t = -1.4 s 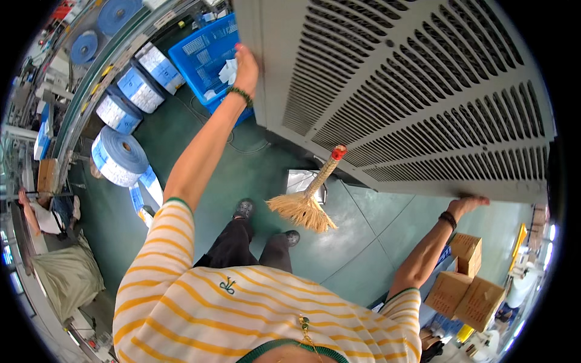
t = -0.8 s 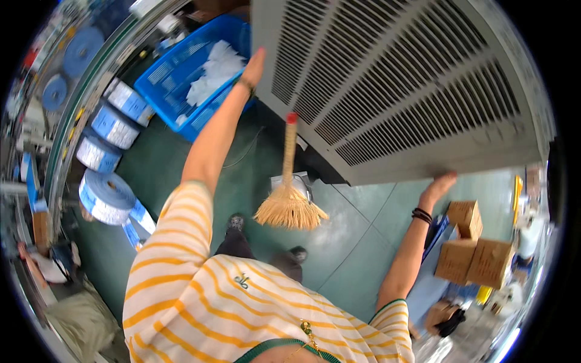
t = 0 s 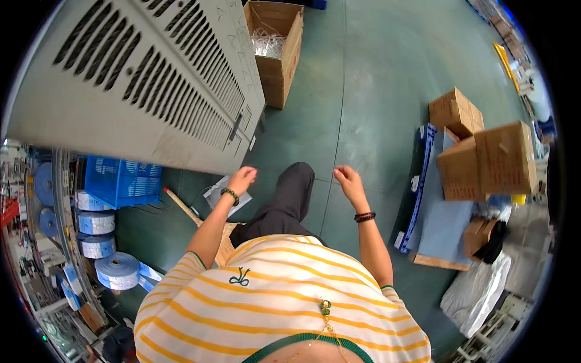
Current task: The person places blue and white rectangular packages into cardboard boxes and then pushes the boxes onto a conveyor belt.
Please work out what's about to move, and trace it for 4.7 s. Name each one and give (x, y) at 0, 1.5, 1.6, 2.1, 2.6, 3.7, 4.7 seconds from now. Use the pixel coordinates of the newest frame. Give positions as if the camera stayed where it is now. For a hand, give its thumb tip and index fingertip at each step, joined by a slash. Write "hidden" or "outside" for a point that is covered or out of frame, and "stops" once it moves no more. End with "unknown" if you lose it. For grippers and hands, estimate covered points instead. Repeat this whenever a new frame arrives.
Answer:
gray air cooler: (145, 86) (145, 86) (145, 86) (145, 86) (145, 86) (133, 69) (160, 42)
left hand: (255, 170)/(256, 173) (284, 8)/(283, 15) outside/(269, 0) outside outside (277, 21)/(282, 58) (269, 17)/(285, 51)
right hand: (337, 170)/(338, 169) outside/(323, 2) (327, 11)/(329, 12) outside outside (97, 27)/(80, 40) (117, 40)/(112, 49)

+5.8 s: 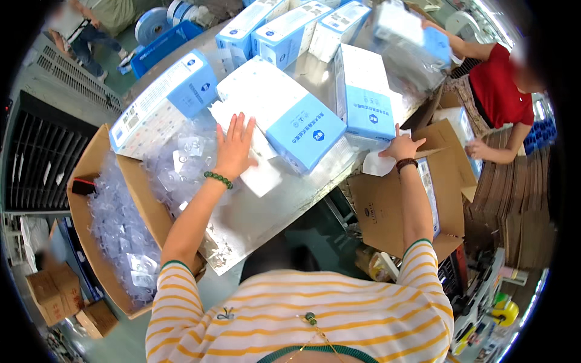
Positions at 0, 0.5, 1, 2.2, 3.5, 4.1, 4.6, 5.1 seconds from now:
white tissue sheets: (247, 154) (229, 123) (170, 100) hidden hidden hidden hidden hidden
crumpled white tissue: (381, 160) (378, 139) (395, 88) hidden hidden hidden hidden hidden
blue and white package: (365, 95) (365, 95) (365, 95) (365, 95) (398, 88) (396, 92) stops
blue and white package: hidden hidden hidden hidden (448, 179) (411, 200) (420, 195) (408, 197)
left hand: (256, 164)/(253, 118) (231, 133)/(238, 106) (164, 109)/(161, 101) (244, 135)/(236, 130) (387, 93)/(381, 69) (388, 95)/(394, 75) (392, 206)/(386, 204) (387, 219)/(384, 204)
right hand: (385, 154)/(400, 123) (372, 124)/(370, 113) (394, 79)/(399, 79) (231, 17)/(233, 23) (421, 149)/(419, 143) (392, 205)/(410, 187) (408, 203)/(423, 183) (400, 201)/(410, 182)

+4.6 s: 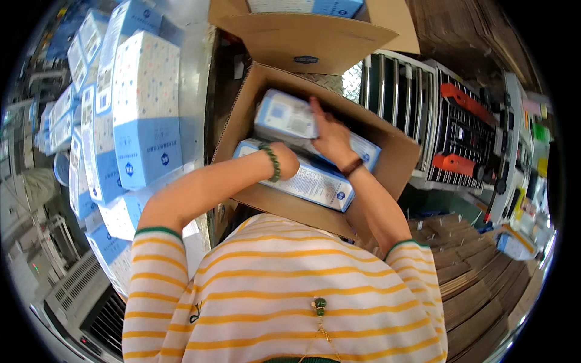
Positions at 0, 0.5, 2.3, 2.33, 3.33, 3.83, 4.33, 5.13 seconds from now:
blue and white package: (147, 109) (147, 109) outside (366, 13) (476, 161) (283, 135) (312, 130) (249, 164)
blue and white package: (102, 147) (102, 147) (102, 147) (102, 147) (209, 69) (293, 151) (289, 166) (289, 166)
blue and white package: (313, 130) (318, 123) (202, 239) (202, 239) hidden hidden hidden hidden
blue and white package: hidden hidden hidden hidden hidden (104, 142) (104, 142) (140, 132)
left hand: (288, 171)/(284, 170) (316, 160)/(307, 139) (125, 237)/(122, 235) (144, 213)/(141, 210) (210, 167)/(169, 113) (310, 172)/(334, 147) (302, 140)/(293, 133) (169, 126)/(165, 83)
right hand: (315, 140)/(314, 102) (318, 127)/(310, 100) (425, 73)/(415, 23) (473, 92)/(452, 35) (482, 205)/(481, 159) (338, 153)/(334, 120) (332, 141)/(336, 127) (170, 68)/(168, 56)

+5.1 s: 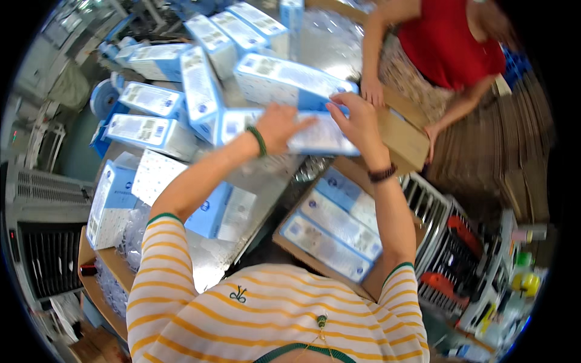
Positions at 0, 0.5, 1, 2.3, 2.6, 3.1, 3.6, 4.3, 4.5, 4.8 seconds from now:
blue and white package: (352, 197) (352, 197) hidden (357, 204) (371, 218) (455, 241) (361, 207) (365, 208) hidden hidden
blue and white package: (286, 132) (120, 157) (93, 156) (92, 116) stops
blue and white package: (295, 83) (290, 94) (122, 133) (129, 116) stops
left hand: (284, 144)/(316, 116) (115, 201)/(82, 162) (87, 133)/(74, 136) (318, 250)/(314, 230) (320, 248)/(312, 229) (380, 246)/(415, 203) (347, 206)/(370, 200) (385, 201)/(382, 191) (336, 214)/(343, 201) (310, 198)/(321, 182)
right hand: (333, 112)/(337, 104) (310, 108)/(308, 70) (113, 131)/(120, 104) (352, 213)/(358, 187) (361, 224)/(373, 197) (411, 262)/(425, 251) (386, 270)/(388, 269) (350, 249)/(373, 237) (379, 250)/(390, 247) (385, 238)/(382, 239)

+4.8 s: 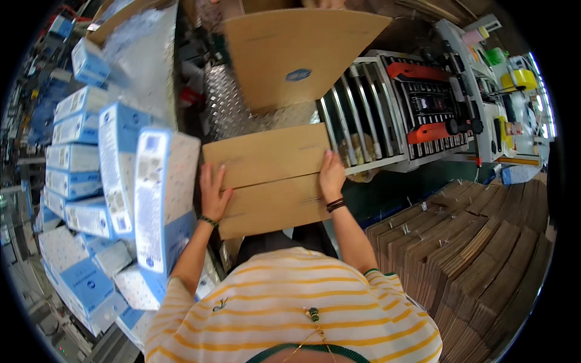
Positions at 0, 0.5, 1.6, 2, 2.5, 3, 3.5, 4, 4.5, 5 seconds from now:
brown cardboard box: (271, 180) (380, 98) (390, 111) (390, 111) (390, 111) hidden hidden hidden hidden hidden
blue and white package: (141, 286) (141, 286) (141, 286) (141, 286) (141, 286) (149, 293) (157, 299) (155, 281) (165, 312) (144, 306)
blue and white package: hidden hidden hidden (180, 260) (141, 243) (149, 258) (197, 359) (202, 358) (182, 347) (154, 326)
left hand: (228, 186)/(221, 166) (336, 102)/(317, 87) (242, 201)/(244, 203) (271, 219)/(260, 211) (157, 280)/(118, 284) (155, 282)/(132, 283) outside outside (189, 354)/(172, 360) (182, 317)/(166, 316)
right hand: (328, 151)/(328, 152) (376, 87)/(387, 77) (294, 184)/(293, 180) (271, 186)/(271, 180) (191, 246)/(192, 233) (174, 268)/(162, 232) (175, 299)/(151, 278) (176, 285)/(143, 257) (181, 310)/(150, 296) (262, 255)/(258, 250)

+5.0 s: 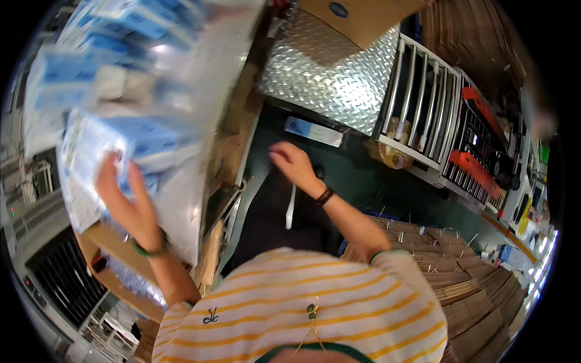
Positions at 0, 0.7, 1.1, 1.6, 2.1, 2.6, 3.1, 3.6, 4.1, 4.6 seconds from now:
blue and white package: (313, 132) (307, 132) (329, 163) (177, 62) (159, 79) (142, 98) stops
left hand: (134, 166)/(114, 154) (275, 172)/(272, 166) (312, 180)/(275, 133) (183, 41)/(139, 48) (397, 186)/(413, 172) (421, 208)/(433, 198) (418, 168)/(422, 158) (476, 120)/(485, 48) outside (419, 6)/outside
right hand: (274, 156)/(272, 150) (311, 141)/(313, 123) (358, 181)/(357, 160) (448, 190)/(451, 179) unknown

